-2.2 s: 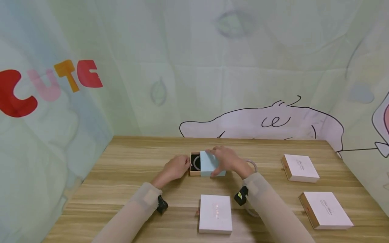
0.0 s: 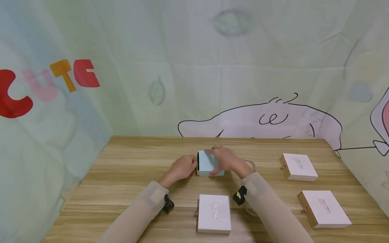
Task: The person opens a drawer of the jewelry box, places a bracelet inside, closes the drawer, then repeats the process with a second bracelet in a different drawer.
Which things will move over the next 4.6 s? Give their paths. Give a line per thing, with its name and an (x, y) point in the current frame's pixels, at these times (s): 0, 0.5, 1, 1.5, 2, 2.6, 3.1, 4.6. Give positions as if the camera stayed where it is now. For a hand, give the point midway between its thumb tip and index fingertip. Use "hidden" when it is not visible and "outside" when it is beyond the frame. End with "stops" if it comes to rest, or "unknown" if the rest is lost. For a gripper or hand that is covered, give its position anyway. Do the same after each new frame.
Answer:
left hand: (189, 163) (190, 163) (190, 163) (191, 163) (191, 163) (189, 161) (190, 158) (219, 162)
right hand: (200, 162) (200, 161) (200, 161) (200, 161) (200, 161) (199, 161) (203, 160) (252, 167)

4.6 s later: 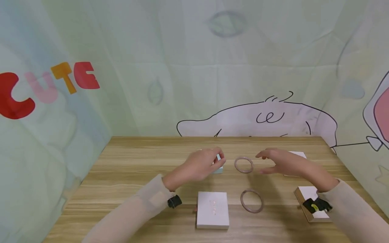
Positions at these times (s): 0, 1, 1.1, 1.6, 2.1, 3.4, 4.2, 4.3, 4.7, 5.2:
left hand: (216, 159) (253, 176) (257, 179) (276, 189) (283, 194) (287, 203) stops
right hand: (249, 165) (299, 192) (300, 194) (302, 200) stops

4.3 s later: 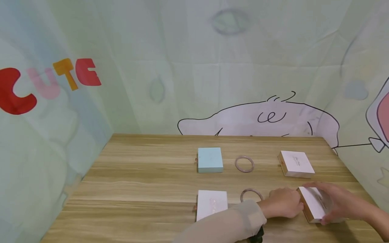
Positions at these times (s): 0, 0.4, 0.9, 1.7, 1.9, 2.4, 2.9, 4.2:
left hand: (289, 205) (290, 205) (289, 206) (288, 207) (288, 207) (285, 206) (283, 207) (277, 205)

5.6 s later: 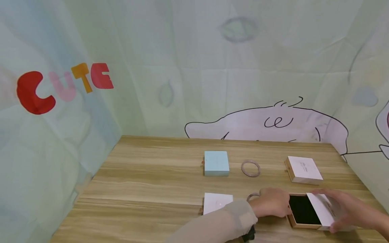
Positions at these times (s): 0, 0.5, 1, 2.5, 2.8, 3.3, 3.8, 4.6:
left hand: (277, 210) (275, 208) (273, 208) (271, 208) (271, 207) (266, 203) (265, 202) (259, 206)

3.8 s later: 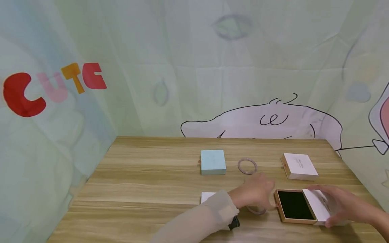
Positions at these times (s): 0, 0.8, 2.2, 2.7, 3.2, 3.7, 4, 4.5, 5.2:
translucent mauve bangle bracelet: (255, 203) (255, 203) (256, 203) hidden hidden hidden hidden (278, 200) (289, 202)
left hand: (262, 199) (256, 204) (257, 207) (259, 205) (264, 203) (267, 203) (271, 202) (278, 205) (288, 209)

